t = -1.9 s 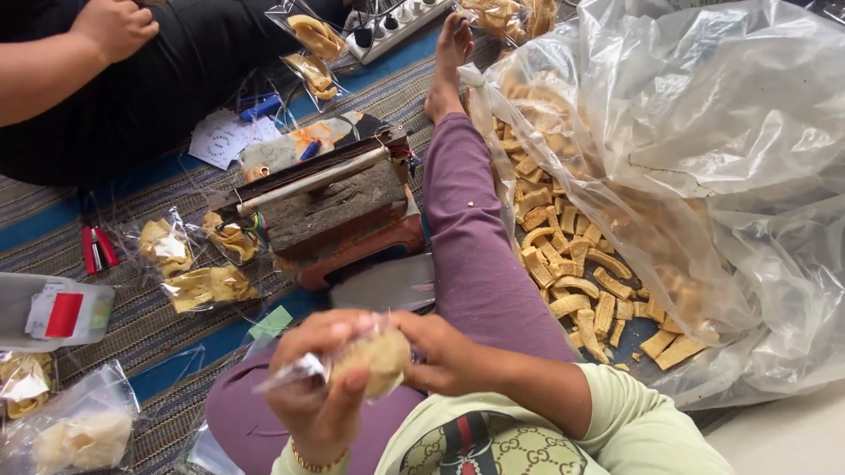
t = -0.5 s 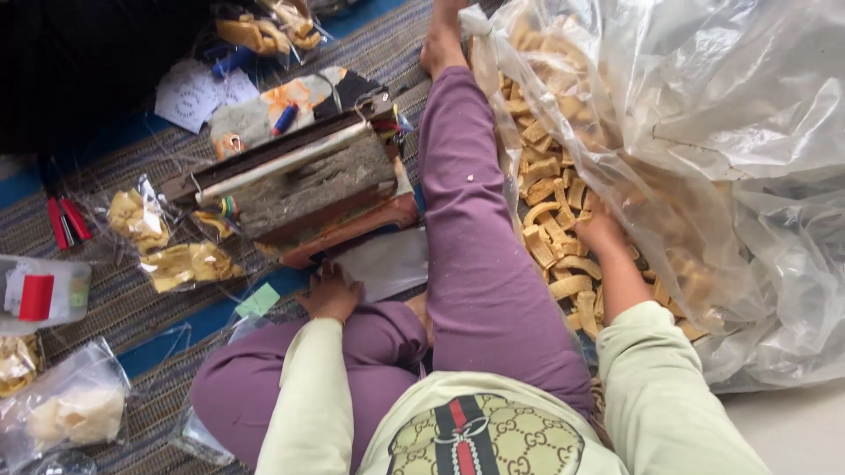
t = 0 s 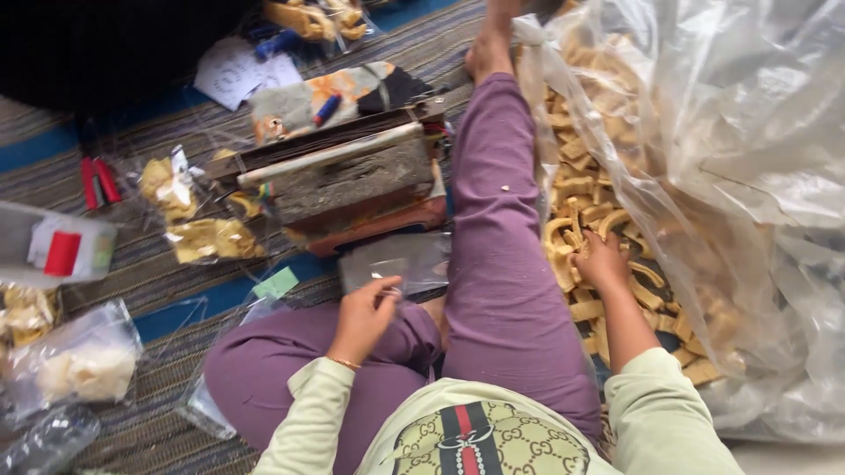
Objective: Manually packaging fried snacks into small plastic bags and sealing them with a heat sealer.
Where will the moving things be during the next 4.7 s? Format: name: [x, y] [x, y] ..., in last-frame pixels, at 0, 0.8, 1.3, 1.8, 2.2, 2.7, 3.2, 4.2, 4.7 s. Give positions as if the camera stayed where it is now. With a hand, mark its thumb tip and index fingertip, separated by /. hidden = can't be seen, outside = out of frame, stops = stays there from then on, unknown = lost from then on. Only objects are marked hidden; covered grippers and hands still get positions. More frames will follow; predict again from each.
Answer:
small clear plastic bag: [393, 270] [477, 341] [392, 287] [383, 276] [372, 270] [392, 260] [386, 265] [375, 255] [393, 283]
pair of fried snack strips: hidden hidden [592, 207] [448, 289] [408, 288] [398, 292] [399, 278] [377, 259] [394, 302]
left hand: [394, 304]/[405, 281] [428, 324]/[431, 323] [371, 293]/[370, 276] [352, 308]/[338, 262] [344, 285]/[357, 280] [354, 280]/[357, 273] [376, 287]/[382, 255] [395, 297]/[378, 226] [389, 307]/[400, 268]
right hand: [570, 256]/[585, 233] [589, 248]/[602, 236] [595, 204]/[596, 184] [494, 291]/[446, 255] [455, 292]/[409, 257] [433, 301]/[405, 280] [426, 283]/[397, 267] [403, 274]/[401, 274] [560, 165]/[556, 144]

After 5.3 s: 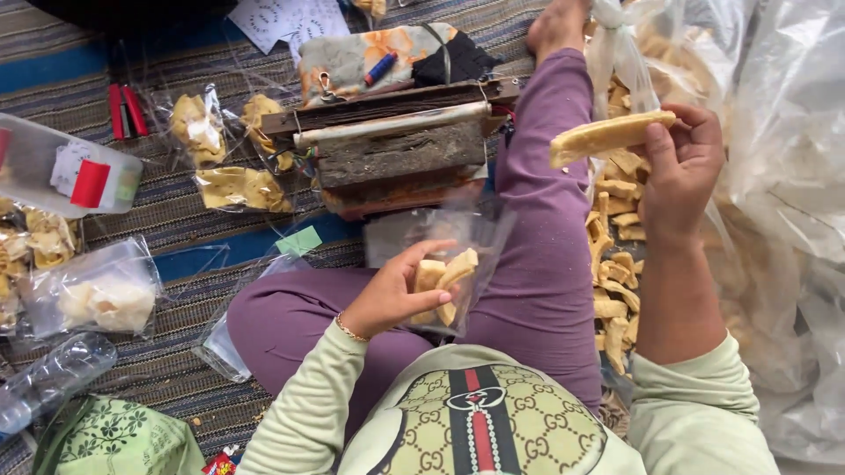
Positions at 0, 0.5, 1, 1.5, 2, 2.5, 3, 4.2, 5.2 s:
small clear plastic bag: [456, 270] [468, 277] [487, 318] [493, 320] [493, 288] [524, 289] [514, 295] [471, 264] [421, 216]
long fried snack strip: [610, 135] [512, 224] [493, 300] [484, 326] [488, 297] [518, 299] hidden hidden hidden
left hand: [443, 302]/[454, 247] [463, 304]/[472, 260] [478, 326]/[492, 299] [491, 337]/[510, 288] [495, 316]/[502, 248] [526, 336]/[545, 255] [506, 326]/[533, 265] [425, 243]/[419, 229] [376, 159]/[378, 162]
right hand: [648, 130]/[663, 110] [553, 224]/[552, 208] [539, 274]/[515, 270] [572, 260]/[565, 257] [606, 243]/[611, 238] [616, 233]/[611, 234] [555, 273]/[560, 272] [522, 246]/[523, 242] [457, 143]/[458, 147]

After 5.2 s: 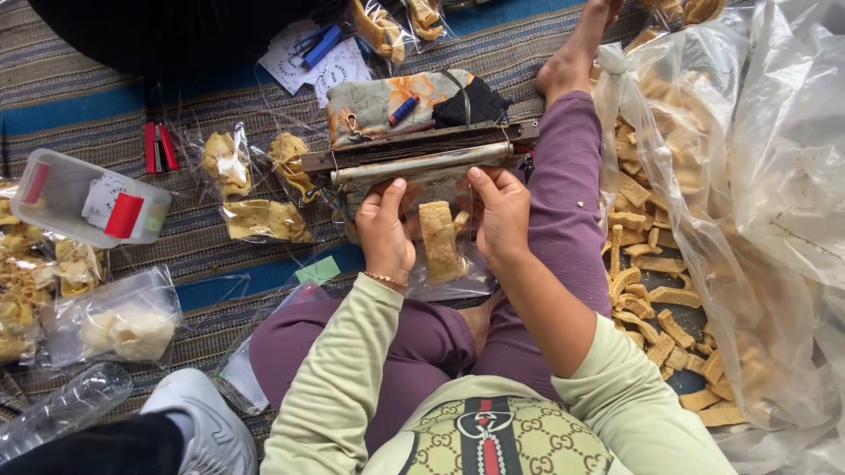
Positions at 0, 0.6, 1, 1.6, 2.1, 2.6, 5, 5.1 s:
small clear plastic bag: [440, 237] [439, 246] [475, 291] [495, 317] [505, 302] hidden [417, 62] [417, 62]
left hand: [398, 183]/[400, 185] [410, 201]/[413, 202] [477, 257]/[481, 250] [545, 282]/[539, 248] [590, 309]/[553, 212] [429, 287]/[421, 250] unknown
right hand: [474, 169]/[476, 173] [485, 191]/[486, 185] [525, 249]/[527, 248] [529, 330]/[514, 285] [568, 313]/[564, 308] [656, 172]/[656, 158] [535, 15]/outside [568, 43]/[567, 23]

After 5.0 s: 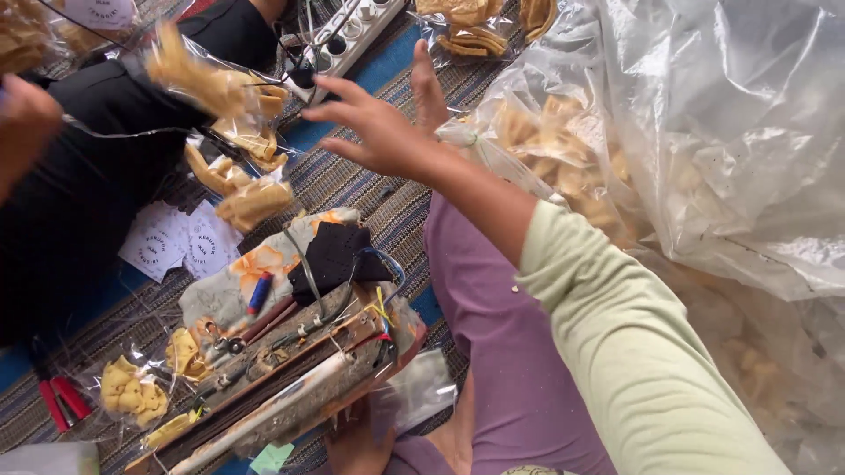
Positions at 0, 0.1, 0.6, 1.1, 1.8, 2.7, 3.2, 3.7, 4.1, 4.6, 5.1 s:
clear packet of fried snacks: [191, 73] [194, 123] stops
small clear plastic bag: hidden [413, 391] [447, 458] [464, 440] outside outside [430, 454] outside outside outside outside
bunch of curved fried snack strips: hidden hidden hidden hidden hidden hidden [578, 359] [454, 451] outside outside outside
right hand: [327, 143]/[308, 112] [379, 158]/[366, 136] outside/[437, 439] [516, 419]/[506, 409] [599, 278]/[639, 240] [581, 256]/[599, 245] [610, 397]/[587, 351] [485, 462]/[451, 427] outside outside [570, 268]/[575, 263]

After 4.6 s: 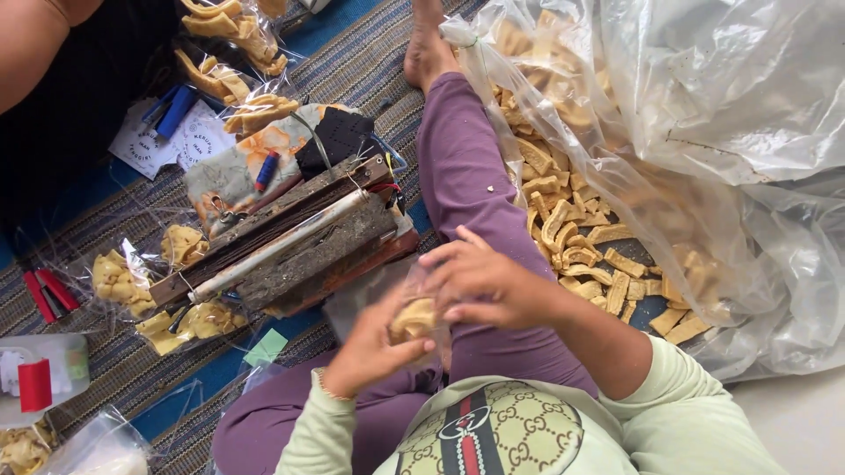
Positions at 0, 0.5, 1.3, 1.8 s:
small clear plastic bag: [417, 314] [428, 333] [451, 307] [448, 312]
bunch of curved fried snack strips: [415, 319] [429, 346] [442, 323] [435, 329]
long fried snack strip: hidden hidden [522, 178] [478, 256]
left hand: [440, 350]/[420, 274] [423, 357]/[425, 296] [441, 338]/[438, 260] [442, 328]/[442, 251]
right hand: [451, 305]/[442, 295] [547, 176]/[551, 174] [555, 174]/[551, 151] [511, 212]/[490, 203]

